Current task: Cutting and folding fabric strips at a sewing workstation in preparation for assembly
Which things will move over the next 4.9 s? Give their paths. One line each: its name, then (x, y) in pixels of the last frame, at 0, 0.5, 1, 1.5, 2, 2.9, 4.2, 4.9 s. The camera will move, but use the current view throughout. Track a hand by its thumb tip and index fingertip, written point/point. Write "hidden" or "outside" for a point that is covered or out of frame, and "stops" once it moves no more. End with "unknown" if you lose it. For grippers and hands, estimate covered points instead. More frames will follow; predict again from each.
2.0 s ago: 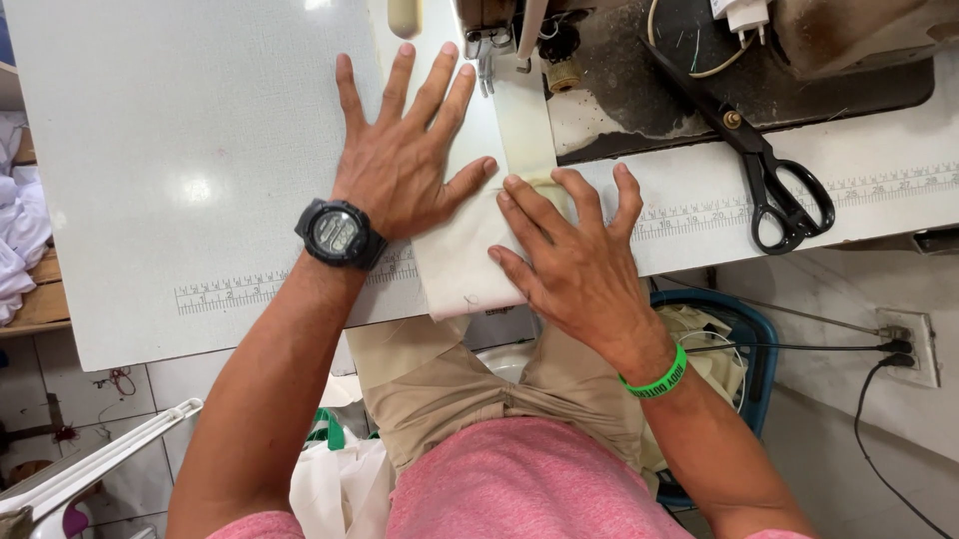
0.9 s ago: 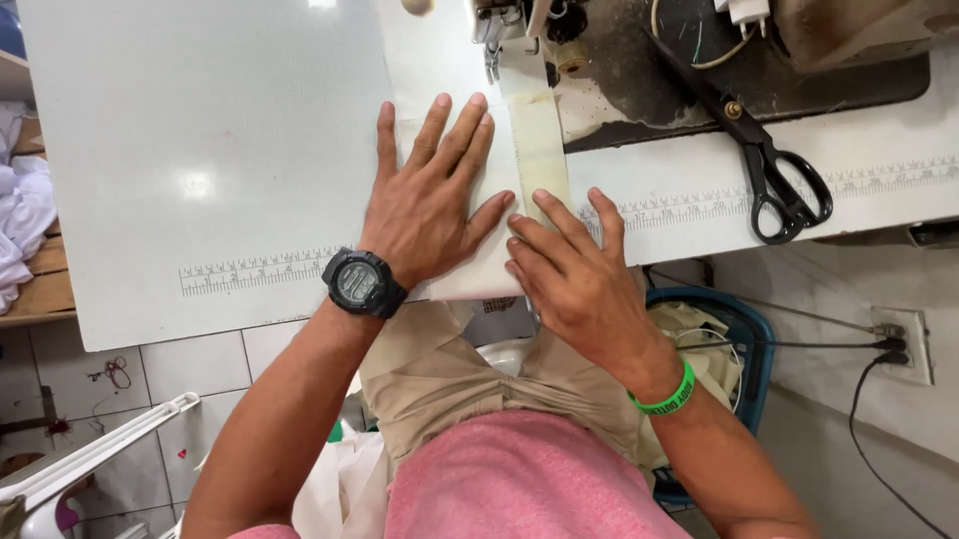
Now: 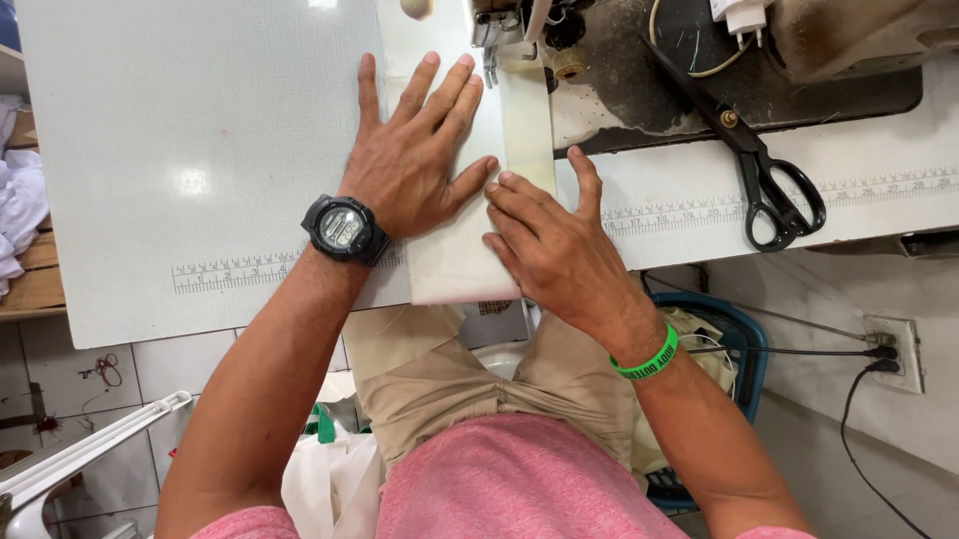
long white and cream layered fabric strip: (477, 147) (464, 179) (477, 221) (476, 183) (482, 148) (480, 130) (471, 137) (469, 148)
left hand: (495, 158)/(477, 79) (401, 209)/(385, 204) (458, 351)/(453, 353) (463, 269)/(477, 233) (512, 237)/(496, 145) (497, 147)/(478, 57) (511, 213)/(498, 128) (491, 112)/(469, 35)
right hand: (486, 227)/(491, 211) (535, 350)/(555, 330) (516, 364)/(513, 346) (520, 335)/(527, 283) (495, 354)/(513, 270) (481, 243)/(503, 184) (510, 250)/(510, 229) (493, 162)/(497, 135)

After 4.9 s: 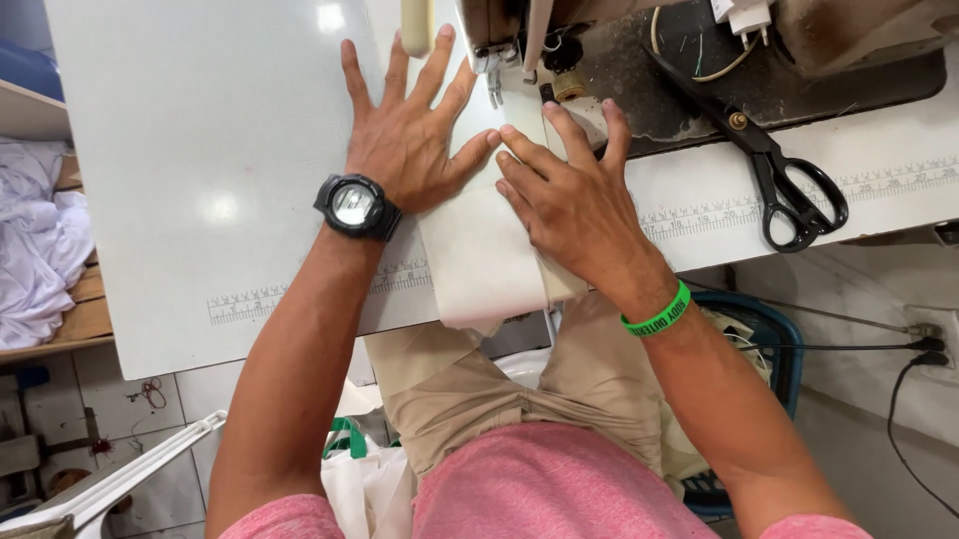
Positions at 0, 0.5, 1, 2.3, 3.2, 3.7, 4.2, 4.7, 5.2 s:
long white and cream layered fabric strip: (479, 172) (488, 172) (479, 162) (491, 177) (488, 240) (507, 240) (487, 186) (491, 158) (492, 199)
left hand: (498, 136)/(474, 64) (527, 228)/(496, 158) (510, 239)/(508, 177) (492, 157)/(489, 96) (479, 369)/(472, 380) (501, 244)/(495, 197) (504, 220)/(502, 154) (518, 219)/(504, 162) (504, 151)/(488, 87)
right hand: (503, 184)/(506, 159) (546, 263)/(538, 247) (523, 277)/(524, 248) (491, 213)/(505, 183) (541, 370)/(547, 356) (540, 386)/(540, 379) (543, 313)/(536, 287) (515, 291)/(528, 275) (500, 231)/(519, 208)

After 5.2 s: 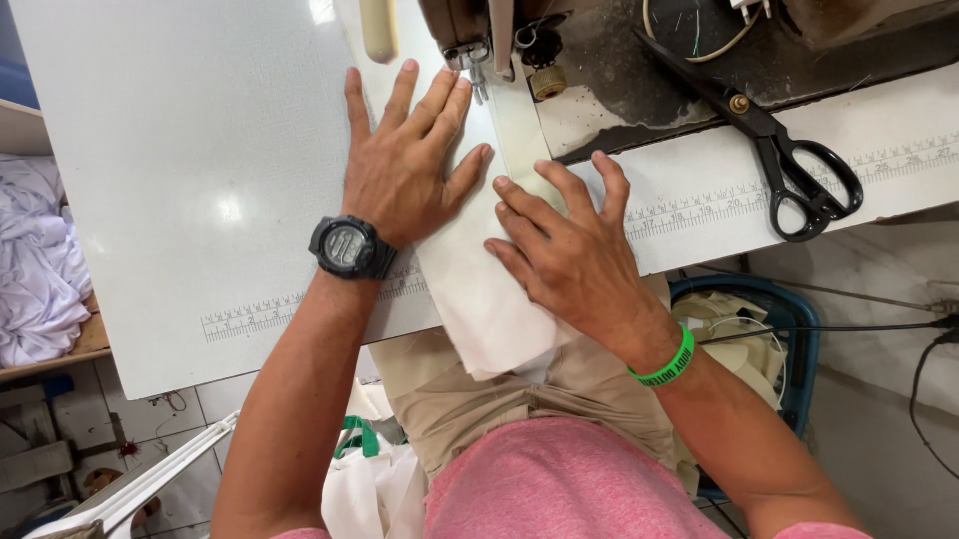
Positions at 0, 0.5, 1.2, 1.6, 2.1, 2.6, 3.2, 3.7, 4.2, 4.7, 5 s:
long white and cream layered fabric strip: (477, 202) (475, 198) (485, 199) (476, 194) (476, 218) (470, 209) (472, 206) (465, 199) (472, 186) (465, 179) (469, 177)
left hand: (488, 150)/(466, 83) (459, 120)/(436, 64) (497, 284)/(470, 211) (490, 291)/(473, 217) (490, 300)/(464, 203) (479, 335)/(445, 211) (469, 336)/(477, 352) (468, 332)/(472, 355) (497, 228)/(443, 150) (494, 236)/(433, 146) (494, 234)/(440, 142)
right hand: (487, 236)/(505, 211) (523, 239)/(520, 191) (558, 314)/(588, 329) (542, 350)/(565, 368) (520, 289)/(522, 279) (523, 295)/(528, 281) (527, 296)/(532, 280) (513, 289)/(514, 284) (517, 286)/(516, 283) (508, 287)/(504, 280) (507, 284)/(506, 280)

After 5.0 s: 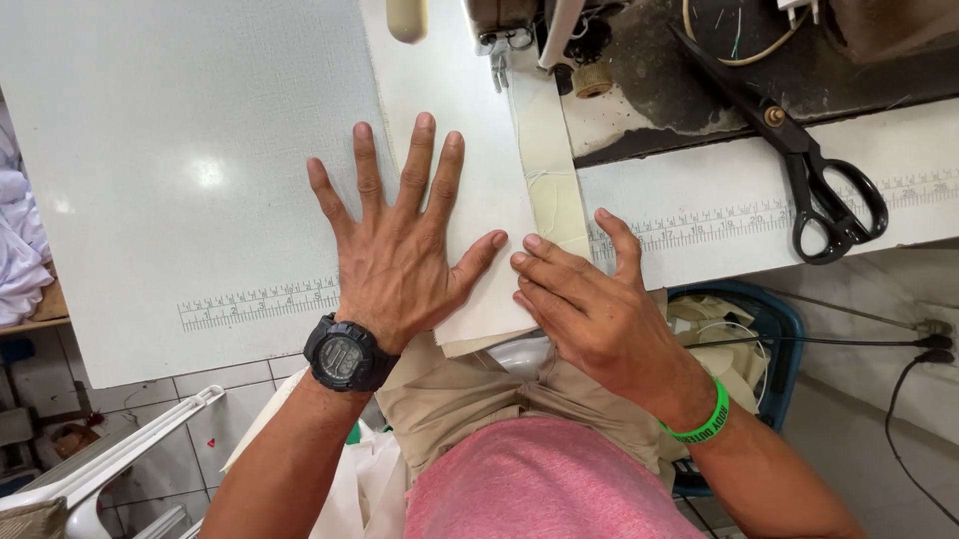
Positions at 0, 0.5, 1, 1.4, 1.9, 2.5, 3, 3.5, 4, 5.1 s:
long white and cream layered fabric strip: (484, 172) (470, 148) (468, 100) (465, 105) (463, 105) (464, 103) (497, 134) (455, 105) (455, 107) (463, 79)
left hand: (506, 234)/(454, 131) (496, 182)/(442, 72) (480, 115)/(427, 20) (512, 249)/(491, 158) (504, 259)/(463, 158) (480, 269)/(455, 168) (458, 246)/(452, 221) (452, 246)/(429, 211) (447, 245)/(431, 215) (484, 155)/(476, 92)
right hand: (518, 291)/(518, 287) (508, 241)/(508, 236) (495, 181)/(494, 170) (551, 225)/(553, 191) (536, 215)/(530, 192) (536, 214)/(530, 192) (533, 220)/(546, 193) (523, 220)/(521, 190) stops

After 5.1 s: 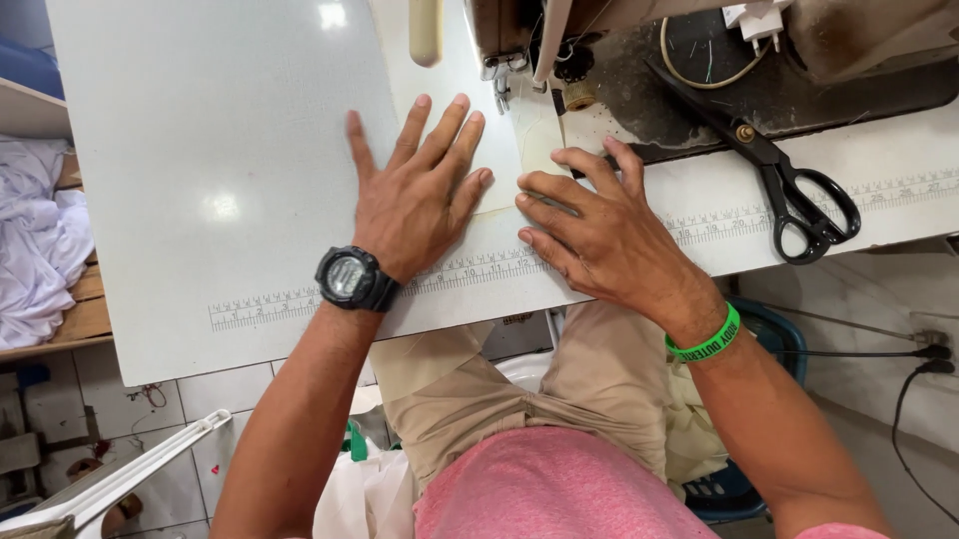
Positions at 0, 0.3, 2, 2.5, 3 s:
long white and cream layered fabric strip: (468, 108) (463, 101) (429, 61) (428, 63) (418, 95)
left hand: (486, 174)/(479, 120) (484, 175)/(486, 115) (422, 18)/outside outside (370, 151)/(340, 92)

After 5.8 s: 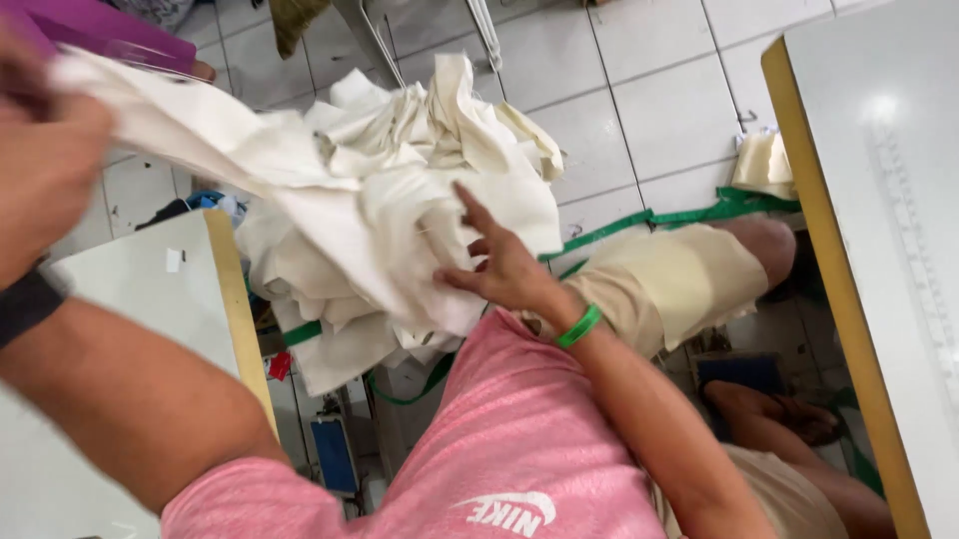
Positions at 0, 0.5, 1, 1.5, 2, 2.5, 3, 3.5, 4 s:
crumpled white fabric piece: (322, 195) (579, 229) outside outside outside outside outside outside outside
right hand: (444, 274)/(467, 183) (434, 256)/(457, 174) outside outside outside outside outside outside outside

